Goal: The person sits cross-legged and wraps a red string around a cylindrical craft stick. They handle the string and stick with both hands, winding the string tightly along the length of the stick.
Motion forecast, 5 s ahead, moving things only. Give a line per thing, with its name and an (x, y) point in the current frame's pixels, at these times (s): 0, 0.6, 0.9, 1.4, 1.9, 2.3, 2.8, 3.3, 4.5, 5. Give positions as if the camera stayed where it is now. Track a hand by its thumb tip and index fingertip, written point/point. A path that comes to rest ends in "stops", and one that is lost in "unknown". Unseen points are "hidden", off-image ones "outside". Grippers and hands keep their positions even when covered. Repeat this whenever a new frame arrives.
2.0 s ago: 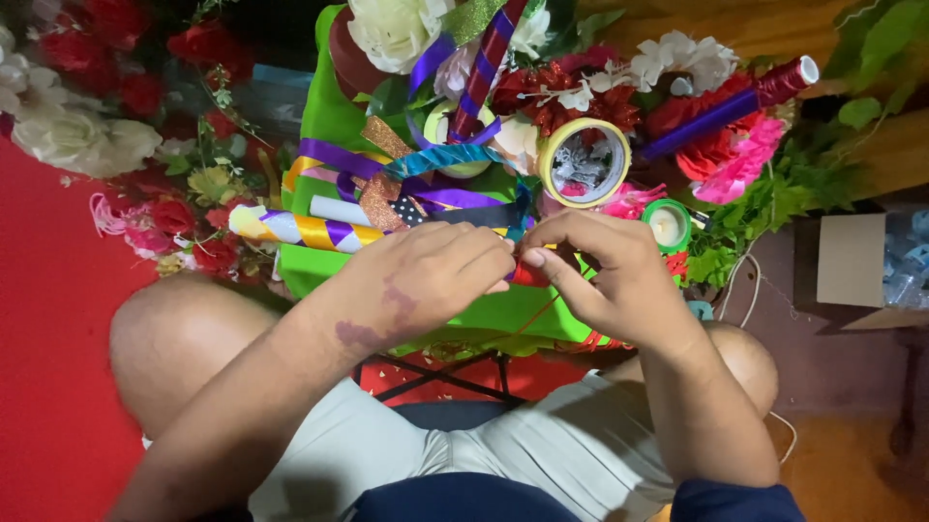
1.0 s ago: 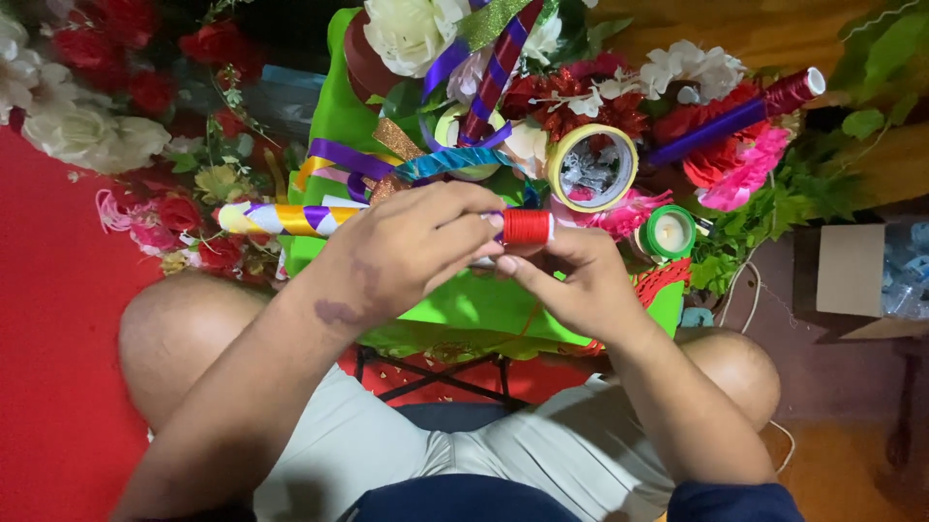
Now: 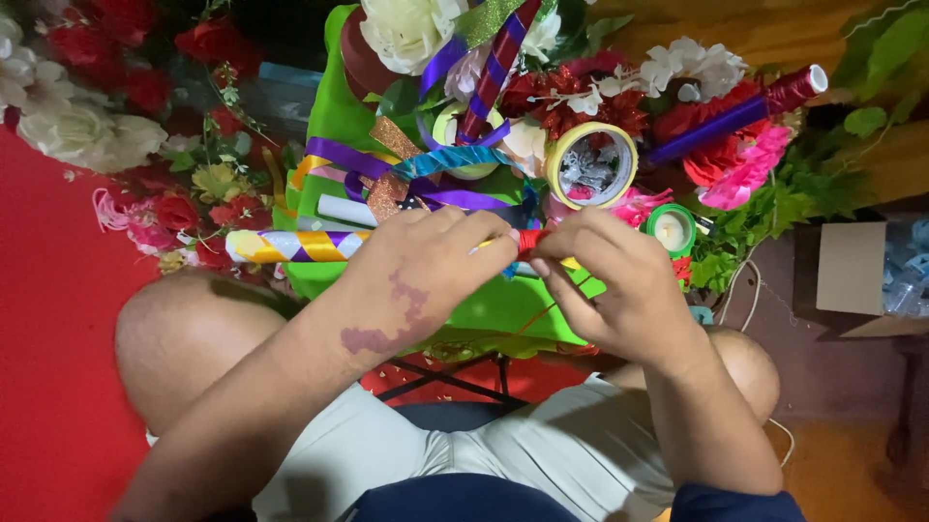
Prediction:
yellow, purple and white ribbon-wrapped stick: (389, 246) (398, 248) (394, 245) (411, 256) (383, 211) (411, 236) (423, 251) (433, 251) (394, 224) (422, 244)
red string: (537, 270) (538, 272) (533, 270) (542, 285) (510, 252) (550, 267) (550, 280) (554, 282) (527, 255) (550, 275)
left hand: (495, 252)/(504, 251) (512, 271)/(516, 215) (493, 276)/(478, 237) (505, 304)/(491, 269) (489, 225)/(460, 192) (503, 264)/(480, 240) (516, 299)/(518, 258) (507, 273)/(541, 272) (497, 240)/(482, 207) (518, 279)/(507, 255)
right hand: (538, 255)/(530, 257) (533, 246)/(529, 242) (527, 248)/(524, 247) (542, 259)/(540, 267) (503, 267)/(500, 267) (559, 255)/(560, 258) (558, 252)/(554, 263) (544, 254)/(540, 267) (532, 267)/(536, 273) (558, 259)/(560, 262)

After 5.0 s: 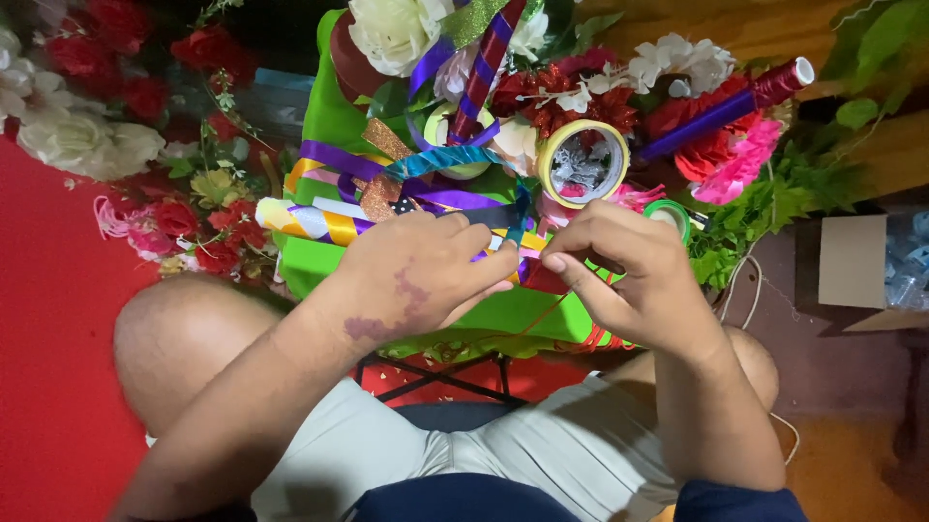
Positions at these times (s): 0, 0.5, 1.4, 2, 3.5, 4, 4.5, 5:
yellow, purple and white ribbon-wrapped stick: (414, 245) (399, 232) (392, 213) (390, 219) (462, 271) (470, 275) (464, 268) (457, 259)
red string: (540, 273) (536, 259) (503, 256) (523, 254) (499, 278) (507, 278) (501, 282) (498, 283)
left hand: (510, 278)/(498, 254) (497, 257)/(489, 214) (480, 211)/(471, 175) (479, 214)/(479, 172) (513, 244)/(533, 232) (520, 242)/(537, 250) (514, 244)/(532, 231) (515, 241)/(526, 217)
right hand: (548, 256)/(551, 259) (511, 263)/(507, 251) (511, 284)/(512, 283) (535, 276)/(533, 273) (556, 246)/(596, 184) (552, 242)/(586, 184) (577, 243)/(608, 168) (584, 213)/(597, 210)

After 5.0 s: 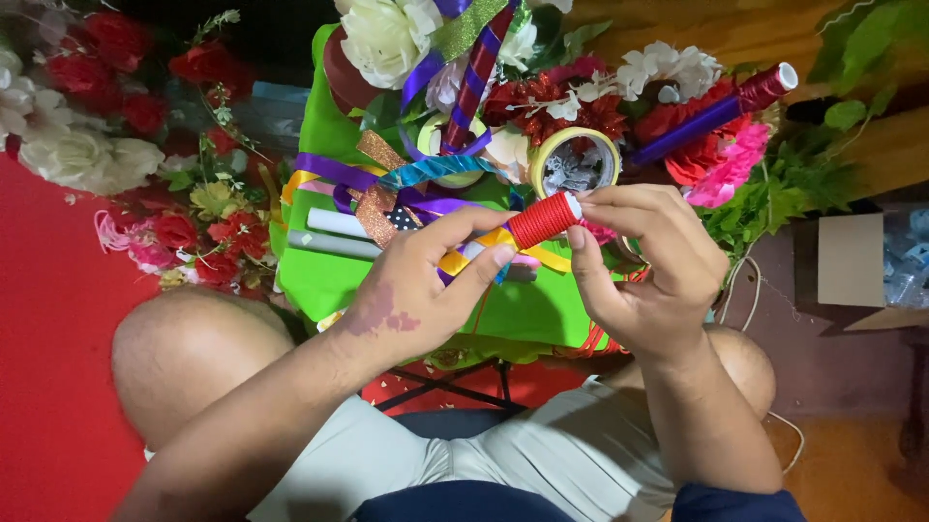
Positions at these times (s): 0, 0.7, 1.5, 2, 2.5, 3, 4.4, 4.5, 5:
left hand: (507, 248)/(517, 224) (503, 245)/(510, 210) (504, 245)/(506, 211) (502, 250)/(505, 209) (503, 252)/(506, 211) (503, 249)/(506, 210) (504, 249)/(507, 211) (502, 247)/(506, 210) (503, 241)/(506, 203)
right hand: (573, 220)/(586, 216) (563, 220)/(578, 204) (552, 223)/(578, 210) (563, 219)/(579, 212) (565, 220)/(581, 214) (559, 222)/(578, 210) (552, 223)/(580, 208) (553, 222)/(578, 207) (544, 225)/(579, 200)

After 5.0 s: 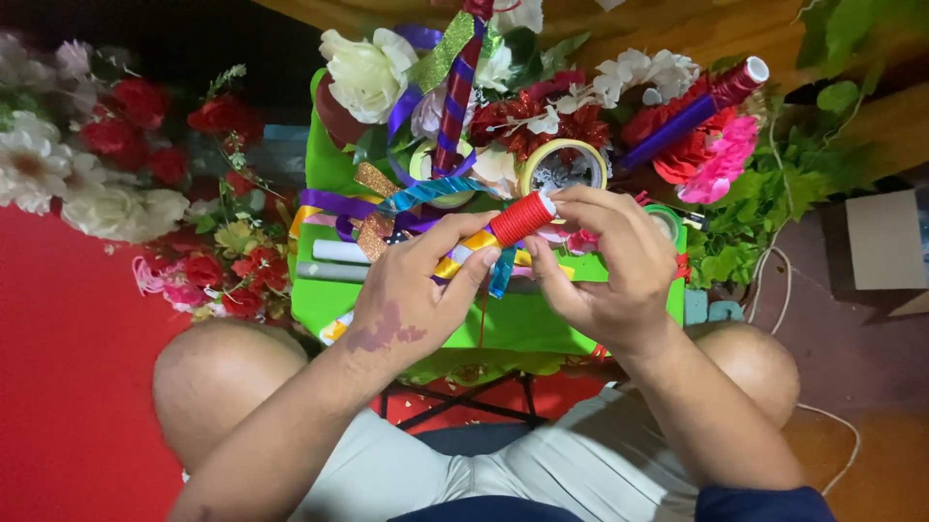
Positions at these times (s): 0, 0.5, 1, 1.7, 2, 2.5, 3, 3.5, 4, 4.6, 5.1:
yellow, purple and white ribbon-wrapped stick: (438, 270) (445, 267) (445, 268) (446, 268) (445, 268) (446, 270) (446, 269) (452, 270) (418, 260) (405, 259) (405, 257)
left hand: (491, 254)/(494, 218) (495, 252)/(497, 218) (495, 252)/(496, 219) (493, 250)/(496, 219) (495, 253)/(496, 220) (497, 253)/(501, 213) (496, 252)/(504, 210) (493, 242)/(514, 213) (484, 251)/(501, 205) stops
right hand: (527, 236)/(558, 209) (533, 232)/(564, 208) (528, 234)/(564, 206) (521, 241)/(562, 202) (517, 238)/(562, 204) (514, 244)/(563, 204) (521, 238)/(562, 202) (485, 263)/(485, 239) (557, 224)/(560, 208) (557, 220)/(554, 226) (552, 217)/(555, 219)

